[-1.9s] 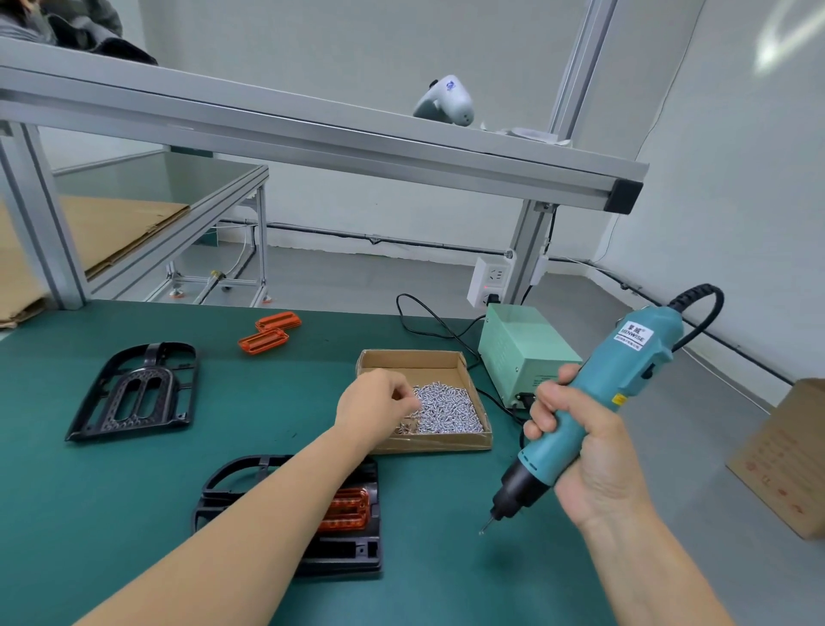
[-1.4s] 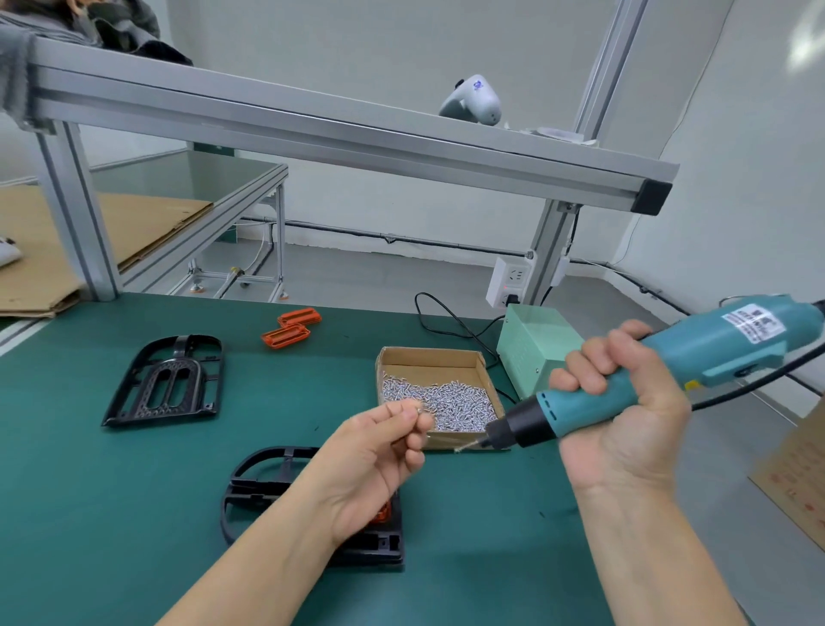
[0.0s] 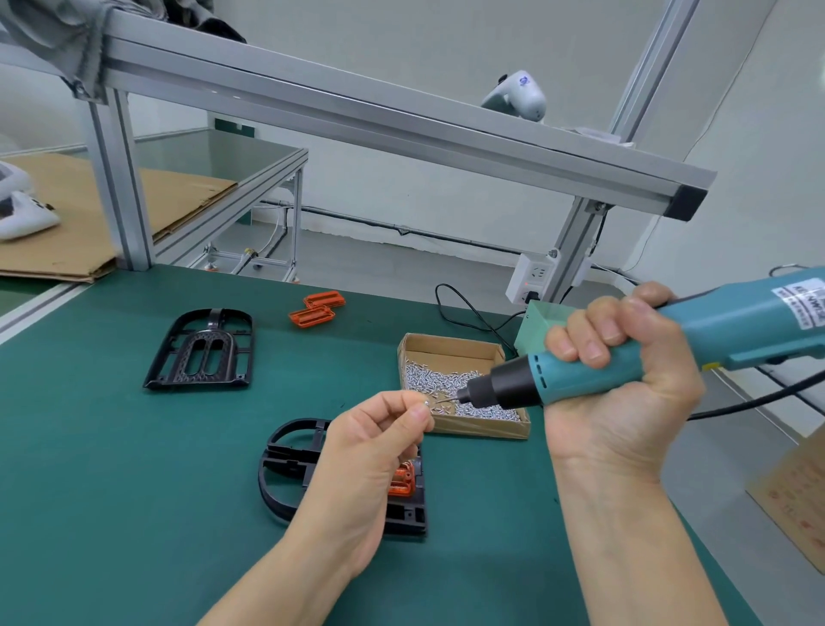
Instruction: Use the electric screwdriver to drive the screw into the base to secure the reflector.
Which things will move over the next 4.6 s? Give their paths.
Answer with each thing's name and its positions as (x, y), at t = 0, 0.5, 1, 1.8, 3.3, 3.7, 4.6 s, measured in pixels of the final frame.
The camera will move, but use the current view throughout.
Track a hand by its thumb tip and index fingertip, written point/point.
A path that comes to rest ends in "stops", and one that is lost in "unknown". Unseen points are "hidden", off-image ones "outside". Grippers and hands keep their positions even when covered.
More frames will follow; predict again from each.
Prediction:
teal electric screwdriver: (657, 346) (657, 349) (648, 352) (587, 352) (446, 345) (470, 353) (474, 354)
small silver screw: (429, 404) (430, 409) (429, 416) (414, 438) hidden hidden hidden
left hand: (429, 413)/(435, 412) (430, 416)/(437, 414) (429, 422)/(436, 427) (404, 480)/(404, 432) (399, 523)/(418, 473) stops
right hand: (611, 309)/(640, 306) (605, 313)/(634, 311) (591, 323)/(615, 318) (528, 337)/(551, 329) (396, 360)/(405, 347) (417, 365)/(429, 351) (419, 373)/(433, 346)

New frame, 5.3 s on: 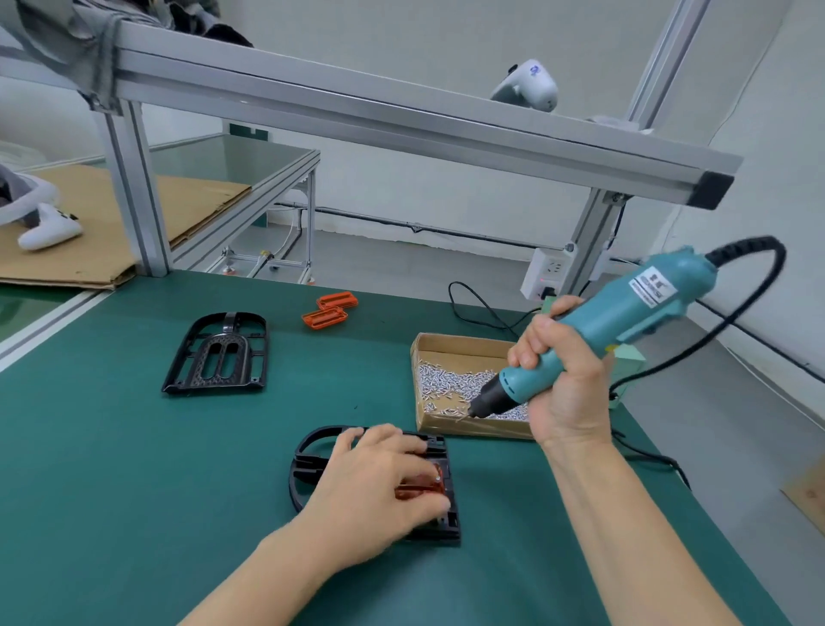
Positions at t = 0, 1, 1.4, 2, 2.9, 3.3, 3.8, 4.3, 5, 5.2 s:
teal electric screwdriver: (596, 330) (631, 367) (630, 368) (664, 347) (650, 334) (634, 342) (489, 345) (438, 346) (408, 345) (408, 345)
small silver screw: hidden hidden hidden (448, 411) (426, 422) (426, 430) (381, 465) hidden hidden hidden
left hand: (453, 496)/(448, 475) (441, 398)/(440, 402) (442, 389)/(437, 400) (441, 417)/(428, 406) (424, 435)/(411, 425) (425, 441)/(410, 428) (394, 526)/(383, 419) (391, 520)/(377, 411) stops
right hand: (529, 325)/(553, 314) (555, 357)/(581, 347) (553, 359)/(581, 352) (602, 319)/(630, 313) (586, 309)/(615, 298) (567, 324)/(591, 310) (441, 347)/(458, 327) (404, 356)/(418, 340) (382, 363)/(389, 340) (380, 360)/(391, 338)

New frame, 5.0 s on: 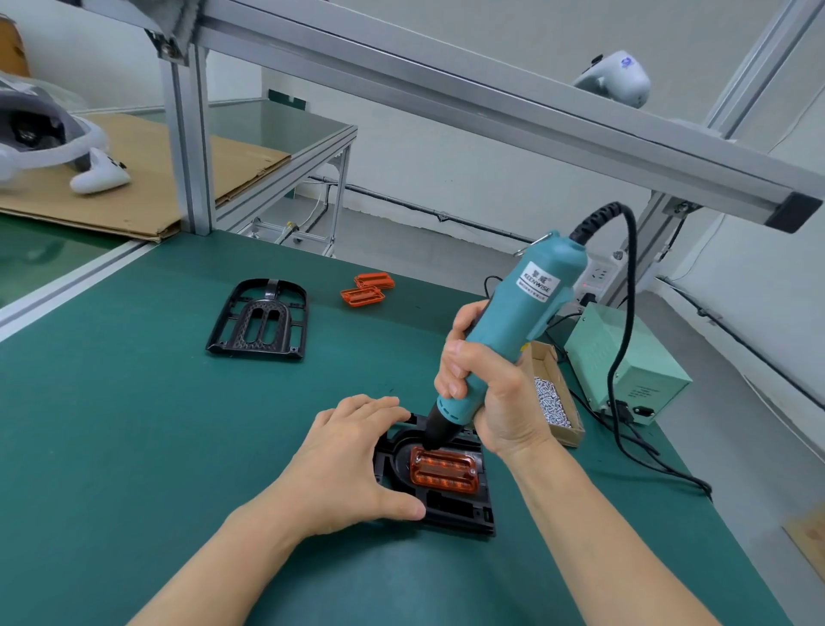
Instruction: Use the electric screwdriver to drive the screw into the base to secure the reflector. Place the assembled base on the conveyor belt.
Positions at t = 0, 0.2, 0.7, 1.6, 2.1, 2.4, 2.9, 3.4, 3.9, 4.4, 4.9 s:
teal electric screwdriver: (503, 336) (503, 336) (512, 349) (702, 456) (648, 490) (635, 491) (651, 501) (651, 501) (651, 501) (651, 501) hidden
black base with orange reflector: (416, 474) (416, 473) (416, 473) (415, 468) (416, 467) (417, 468) (416, 468) (403, 452) (373, 422) (213, 349) outside
left hand: (429, 506)/(418, 397) (428, 507)/(418, 400) (425, 505)/(413, 397) (423, 512)/(406, 398) (421, 509)/(406, 399) (422, 510)/(404, 398) (418, 515)/(412, 393) (356, 430)/(325, 378) (374, 425)/(313, 381) (177, 383)/(120, 313) outside
right hand: (445, 350)/(453, 328) (444, 347)/(455, 326) (446, 365)/(457, 342) (681, 388)/(673, 422) (600, 440)/(643, 457) (586, 450)/(636, 456) (457, 426)/(446, 387) (432, 439)/(440, 399) (406, 438)/(414, 385) (261, 365)/(262, 309) outside

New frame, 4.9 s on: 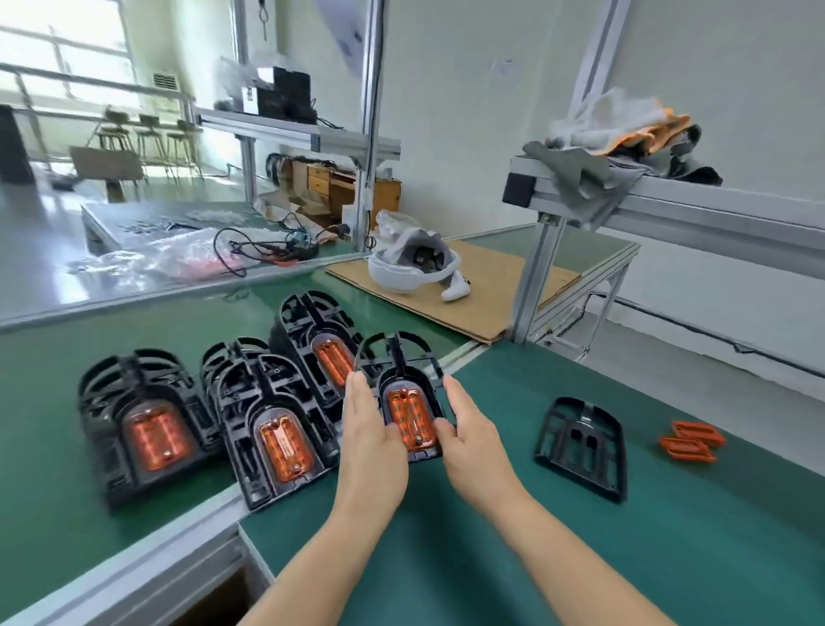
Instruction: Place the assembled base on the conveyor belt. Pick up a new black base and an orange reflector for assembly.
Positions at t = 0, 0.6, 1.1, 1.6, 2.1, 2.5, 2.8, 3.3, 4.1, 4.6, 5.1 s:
black base with orange reflector: (404, 398) (335, 355) (259, 373) (275, 396) (281, 410) (285, 412) (282, 412) (276, 420) (276, 420) hidden hidden
black plastic base: (583, 447) (583, 447) (583, 447) (583, 447) (583, 447) (583, 447) (583, 447) (583, 447) (583, 447) (634, 465) (744, 527)
left hand: (383, 423)/(353, 362) (314, 376)/(269, 325) (215, 408)/(168, 345) (237, 415)/(185, 360) (275, 423)/(215, 365) (279, 411)/(224, 364) (292, 416)/(239, 361) (447, 404)/(432, 352) (570, 448)/(540, 410) (609, 469)/(580, 428) (705, 548)/(715, 549)
right hand: (441, 416)/(436, 377) (363, 361)/(354, 328) (292, 382)/(280, 345) (298, 396)/(293, 355) (300, 419)/(306, 376) (305, 421)/(316, 380) (312, 417)/(320, 380) (463, 418)/(485, 387) (594, 460)/(627, 450) (657, 491)/(672, 478) (787, 554)/(818, 528)

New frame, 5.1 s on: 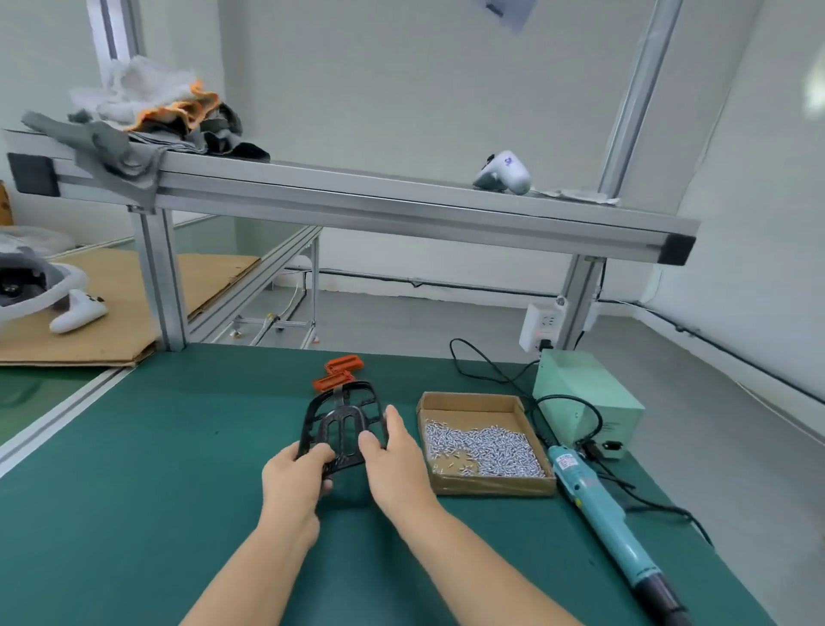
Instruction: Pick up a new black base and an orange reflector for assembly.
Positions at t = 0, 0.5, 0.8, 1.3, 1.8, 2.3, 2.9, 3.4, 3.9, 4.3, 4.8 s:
black plastic base: (344, 426) (375, 436) (342, 455) (345, 524) (354, 526) (356, 513) (358, 524) (358, 530) stops
orange reflector: (333, 381) (333, 381) (333, 381) (333, 381) (333, 381) (330, 390) (341, 407) (349, 416) (331, 415) (371, 460) (389, 478)
left hand: (328, 457)/(330, 454) (364, 476)/(373, 458) (275, 425)/(322, 433) (305, 507)/(308, 468) (303, 489)/(292, 453) (307, 479)/(299, 443) (305, 482)/(295, 446) (309, 482)/(295, 446) (301, 482)/(288, 446) (335, 492)/(322, 426) (355, 494)/(355, 449)
right hand: (365, 430)/(386, 399) (381, 442)/(379, 416) (387, 487)/(347, 443) (349, 539)/(337, 499) (359, 393)/(341, 377) (347, 391)/(337, 385) (338, 422)/(347, 391) (351, 429)/(354, 419) (338, 438)/(337, 414) (386, 496)/(380, 451) (403, 511)/(399, 462)

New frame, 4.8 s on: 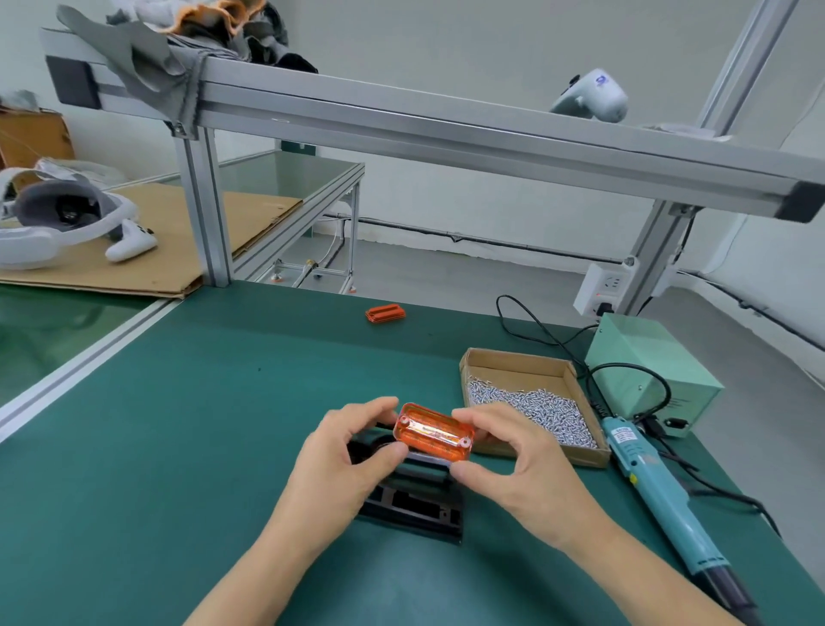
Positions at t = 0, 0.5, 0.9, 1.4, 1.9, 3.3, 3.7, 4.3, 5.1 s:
teal electric screwdriver: (673, 510) (673, 510) (673, 510) (673, 510) (673, 510) (673, 510) (673, 510) (673, 510) (727, 511)
black plastic base: (400, 490) (401, 486) (404, 489) (405, 488) (408, 489) (418, 512) (411, 507) (410, 497) (400, 496)
orange reflector: (434, 432) (425, 470) (438, 484) (432, 482) (436, 481) (444, 440) (439, 485) (432, 492) (439, 495)
left hand: (398, 445)/(400, 400) (368, 444)/(369, 407) (371, 444)/(371, 410) (380, 441)/(372, 410) (399, 452)/(382, 405) (433, 425)/(458, 421) (409, 471)/(431, 447) (424, 478)/(431, 455) (499, 405)/(501, 404)
right hand: (449, 468)/(446, 418) (447, 493)/(440, 443) (459, 502)/(447, 453) (452, 501)/(439, 452) (456, 505)/(446, 457) (469, 463)/(457, 415) (455, 512)/(456, 467) (467, 494)/(466, 461) (652, 489)/(651, 473)

